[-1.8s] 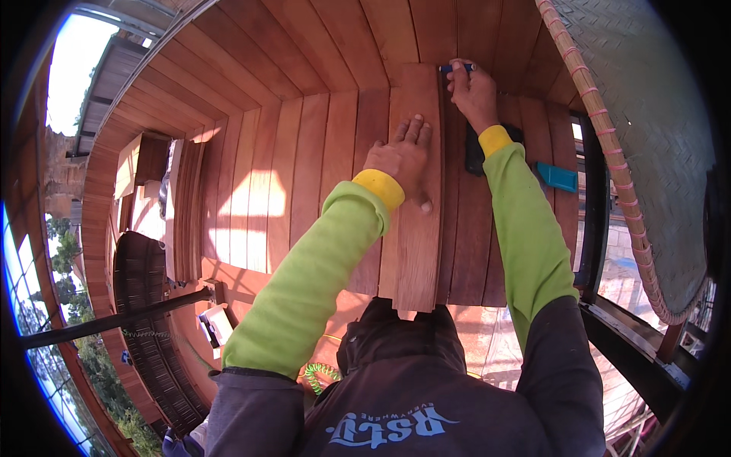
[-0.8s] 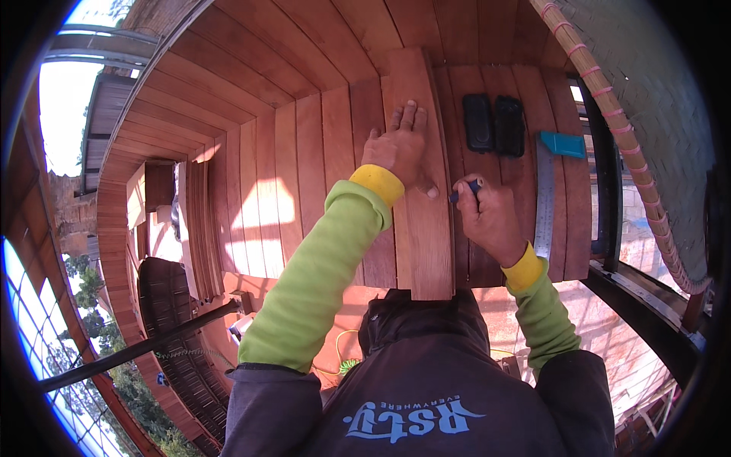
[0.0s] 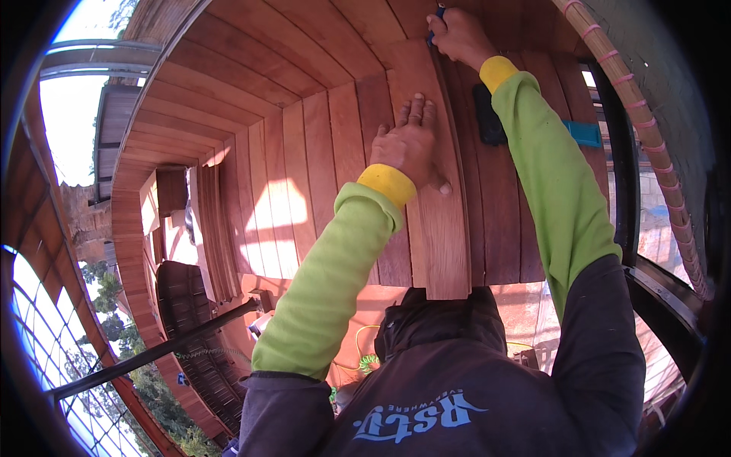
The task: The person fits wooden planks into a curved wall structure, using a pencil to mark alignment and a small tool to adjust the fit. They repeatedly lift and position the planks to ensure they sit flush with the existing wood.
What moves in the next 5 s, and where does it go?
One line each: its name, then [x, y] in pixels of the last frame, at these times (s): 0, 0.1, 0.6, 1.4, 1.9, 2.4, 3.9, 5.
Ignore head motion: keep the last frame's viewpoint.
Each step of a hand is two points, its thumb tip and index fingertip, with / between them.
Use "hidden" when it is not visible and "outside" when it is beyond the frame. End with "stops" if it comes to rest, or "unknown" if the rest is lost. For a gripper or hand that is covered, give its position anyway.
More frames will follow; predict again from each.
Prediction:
blue marking pencil: [435, 25] [440, 34] [485, 224] [489, 273] [481, 191] [440, 33] [482, 261] [442, 42]
reddish wooden plank: [435, 169] [439, 170] [444, 190] [438, 190] [442, 185] [439, 168] [436, 177] [436, 175]
right hand: [426, 20]/[439, 37] [431, 27]/[445, 45] [478, 221]/[483, 229] [483, 277]/[483, 264] [477, 192]/[477, 190] [434, 27]/[440, 38] [477, 259]/[482, 265] [437, 34]/[449, 54]

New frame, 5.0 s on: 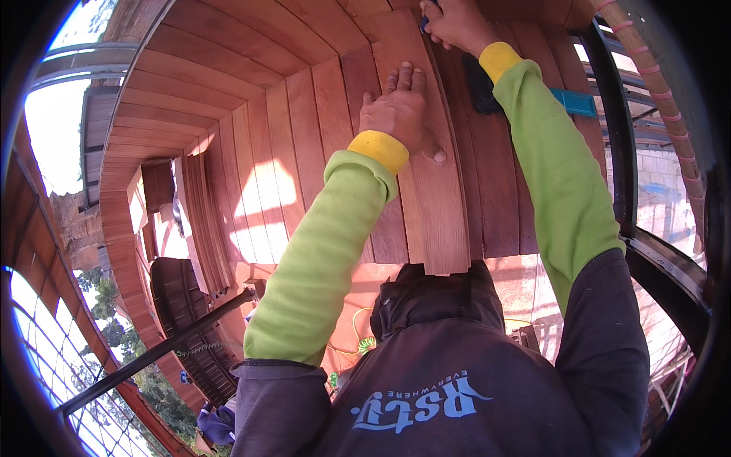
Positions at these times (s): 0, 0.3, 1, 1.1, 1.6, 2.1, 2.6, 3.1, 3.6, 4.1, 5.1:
blue marking pencil: [428, 14] [478, 148] [543, 280] [543, 280] [546, 276] [512, 278] [483, 313] [474, 292] [462, 280] [438, 280] [340, 267]
reddish wooden plank: [429, 143] [433, 155] [429, 150] [429, 149] [333, 158] [307, 186] stops
reddish wooden plank: hidden hidden hidden hidden [431, 127] [445, 122] [441, 121] [400, 106] [307, 172] [260, 225] [202, 216]
left hand: [431, 158]/[415, 69] [431, 156]/[415, 70] [449, 107]/[385, 80] [448, 101]/[386, 84] [356, 145]/[316, 130] [468, 218]/[407, 170] [432, 221]/[394, 187] [401, 225]/[363, 198] [366, 276]/[325, 264] [312, 290]/[292, 285] [214, 265]/[200, 256]
right hand: [423, 5]/[436, 25] [471, 146]/[473, 158] [547, 275]/[537, 275] [545, 275]/[536, 276] [548, 271]/[538, 270] [512, 274]/[503, 268] [478, 303]/[473, 296] [472, 288]/[464, 281] [457, 276]/[449, 272] [429, 279]/[421, 276] [335, 265]/[333, 264]

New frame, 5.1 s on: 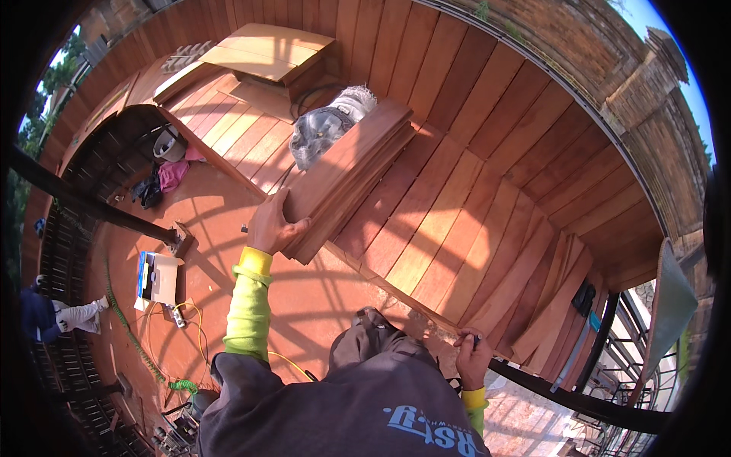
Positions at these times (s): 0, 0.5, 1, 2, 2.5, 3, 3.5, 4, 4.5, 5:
blue marking pencil: [474, 340] [473, 330] [483, 308] [487, 297] [485, 299] [472, 300] [463, 299] [492, 361] [516, 386] [558, 359]
reddish wooden plank: [343, 166] [342, 167] [340, 170] [333, 177] [329, 177] [342, 159] stops
left hand: [308, 224]/[286, 191] [304, 236]/[276, 206] [303, 235]/[272, 206] [303, 239]/[273, 212] [300, 241]/[257, 217] [306, 296]/[308, 303] [317, 324]/[319, 317] [386, 338]/[387, 327] [449, 363]/[451, 351] [451, 356]/[451, 346]
right hand: [470, 337]/[462, 334] [465, 324]/[459, 323] [475, 305]/[467, 307] [481, 296]/[475, 301] [478, 297]/[472, 302] [466, 298]/[460, 304] [459, 296]/[453, 303] [487, 359]/[480, 356] [514, 380]/[508, 378] [559, 351]/[553, 347]

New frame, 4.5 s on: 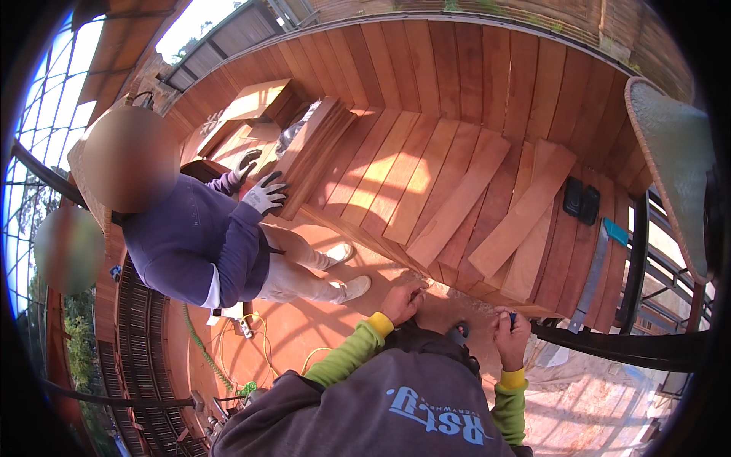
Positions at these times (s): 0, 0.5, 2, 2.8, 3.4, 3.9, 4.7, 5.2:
blue marking pencil: [512, 321] [565, 281] [553, 281] stops
left hand: [423, 295]/[425, 284] [415, 283]/[417, 274] [482, 242]/[475, 234] [502, 262]/[499, 269] [523, 290]/[518, 247] [507, 292]/[508, 246] [507, 294]/[506, 252] [508, 291]/[504, 257]
right hand: [505, 313]/[498, 310] [561, 269]/[553, 267] [550, 273]/[544, 271] stops

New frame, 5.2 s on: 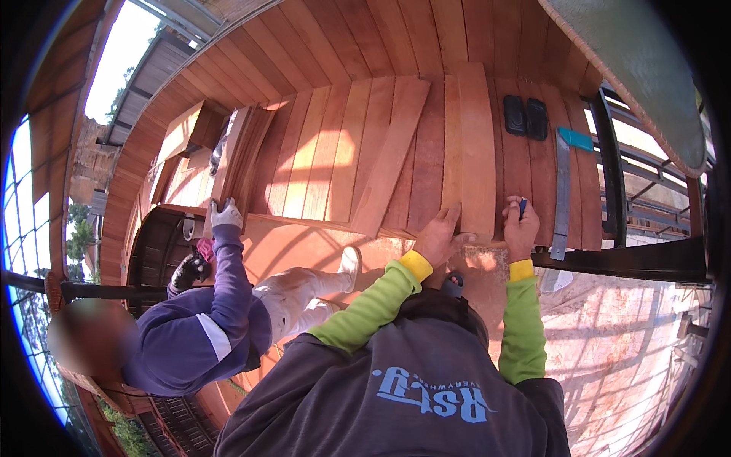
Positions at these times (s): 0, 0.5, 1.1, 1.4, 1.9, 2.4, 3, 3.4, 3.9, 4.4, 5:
blue marking pencil: [522, 208] [523, 207] [521, 206] [523, 206] [525, 208] [525, 233] [488, 261] [471, 283] [481, 258] [485, 235] [491, 233]
reddish wooden plank: [394, 154] [398, 149] [401, 149] [402, 152] [405, 156] [437, 155] [470, 161] [458, 175] [468, 161] [469, 151] [474, 143]
left hand: [472, 236]/[456, 201] [392, 200]/[365, 180] [406, 200]/[376, 182] [412, 195]/[380, 183] [395, 172]/[393, 182] [430, 176]/[432, 185] [457, 165]/[458, 172] [448, 187]/[449, 195] [456, 172]/[456, 180] [457, 152]/[457, 158] [465, 151]/[461, 156]
right hand: [514, 203]/[508, 201] [514, 202]/[508, 201] [513, 201]/[508, 200] [514, 202]/[509, 200] [515, 202]/[510, 201] [516, 223]/[509, 222] [480, 251]/[485, 236] [461, 272]/[459, 270] [473, 248]/[464, 257] [478, 223]/[467, 232] [482, 219]/[472, 229]

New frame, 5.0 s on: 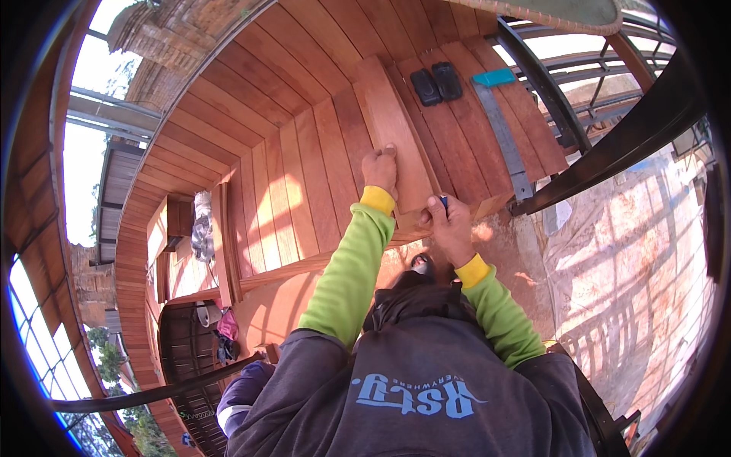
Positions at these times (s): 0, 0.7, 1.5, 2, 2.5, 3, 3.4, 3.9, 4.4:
blue marking pencil: [444, 206] [447, 203] [484, 220] [483, 218] [480, 217] [480, 215] stops
left hand: [391, 144]/[393, 150] [415, 213]/[400, 170] [415, 214]/[407, 181] [416, 215]/[409, 182] stops
right hand: [429, 197]/[426, 211] [433, 195]/[430, 212] [476, 209]/[465, 218] [475, 208]/[464, 214] stops

